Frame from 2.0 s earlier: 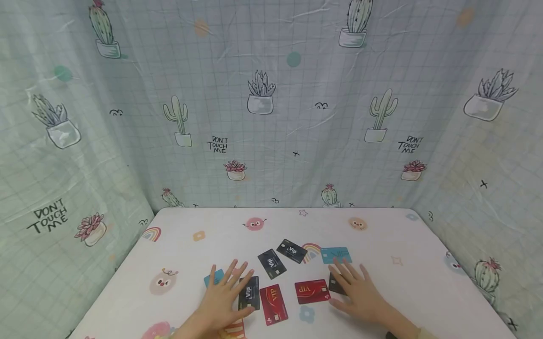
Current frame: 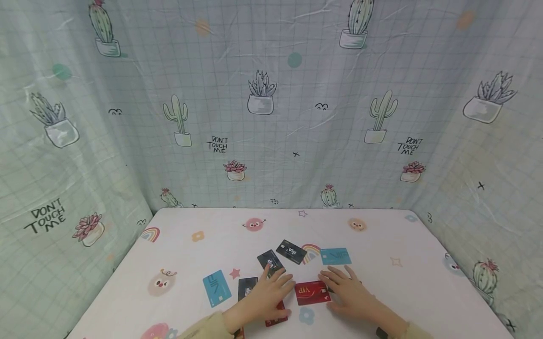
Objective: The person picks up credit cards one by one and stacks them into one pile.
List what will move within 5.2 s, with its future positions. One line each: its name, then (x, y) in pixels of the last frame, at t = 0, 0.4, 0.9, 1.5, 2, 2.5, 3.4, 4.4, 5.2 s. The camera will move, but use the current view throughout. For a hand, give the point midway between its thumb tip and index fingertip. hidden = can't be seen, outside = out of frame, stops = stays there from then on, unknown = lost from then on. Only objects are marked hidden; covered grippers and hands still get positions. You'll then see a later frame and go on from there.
red VIP card: (312, 293) (312, 293) (312, 293) (312, 292) (312, 293) (313, 292) (312, 286) (311, 273) (311, 256)
left hand: (293, 299) (298, 295) (303, 295) (303, 298) (304, 297) (305, 296) (302, 288) (301, 276) (301, 258)
right hand: (320, 292) (320, 293) (320, 292) (319, 292) (320, 293) (320, 291) (314, 287) (313, 276) (315, 258)

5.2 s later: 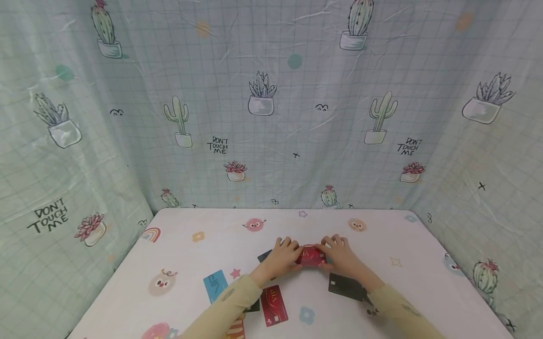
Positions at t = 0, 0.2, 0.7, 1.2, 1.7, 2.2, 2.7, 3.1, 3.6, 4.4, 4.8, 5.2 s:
red VIP card: (311, 256) (313, 253) (313, 247) (312, 243) (311, 241) stops
left hand: (301, 258) (302, 255) (303, 248) (303, 244) (301, 241) (301, 241) (301, 241) (301, 241) (301, 241) (301, 240) (300, 237) (300, 234)
right hand: (315, 258) (316, 254) (317, 248) (315, 244) (314, 241) (314, 240) (313, 240) (313, 240) (313, 240) (314, 239) (316, 237) (318, 237)

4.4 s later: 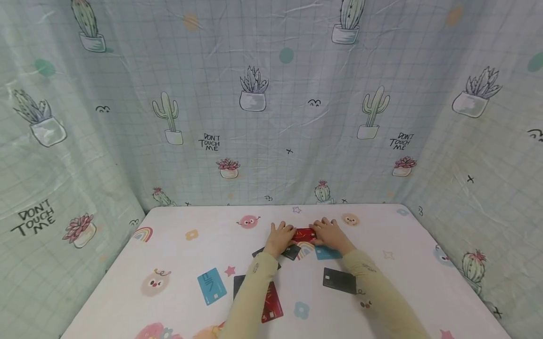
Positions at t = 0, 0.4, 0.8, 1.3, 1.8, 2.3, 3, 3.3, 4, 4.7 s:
left hand: (295, 236) (294, 233) (294, 231) (298, 232) (293, 239) (287, 249) (280, 268) (280, 277) (269, 294) (266, 299)
right hand: (308, 235) (310, 233) (312, 233) (312, 235) (314, 242) (310, 248) (306, 260) (303, 264) (292, 283) (276, 310)

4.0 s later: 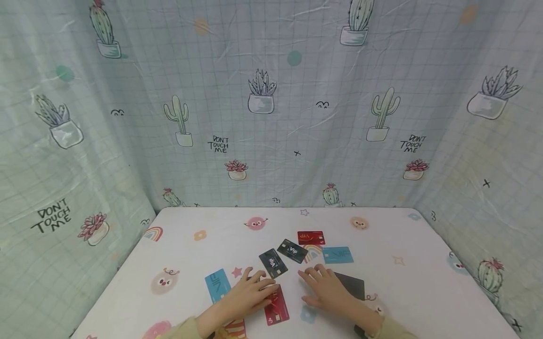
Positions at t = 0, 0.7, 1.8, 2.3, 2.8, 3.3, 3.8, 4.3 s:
left hand: (275, 296) (272, 301) (274, 306) (275, 307) stops
right hand: (298, 287) (282, 313) (283, 330) (285, 325) (287, 321) (284, 321) (285, 316) (287, 315)

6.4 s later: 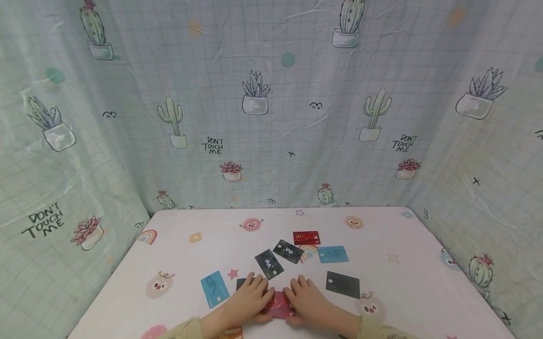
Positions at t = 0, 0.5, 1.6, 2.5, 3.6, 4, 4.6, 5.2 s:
red VIP card: (278, 304) (282, 300) (291, 286) (296, 271) (301, 257) (303, 250) (305, 243) (310, 239)
left hand: (273, 306) (276, 302) (283, 288) (287, 273) (291, 258) (295, 252) (297, 245) (301, 240)
right hand: (284, 311) (288, 305) (296, 288) (301, 273) (305, 258) (308, 252) (310, 245) (313, 240)

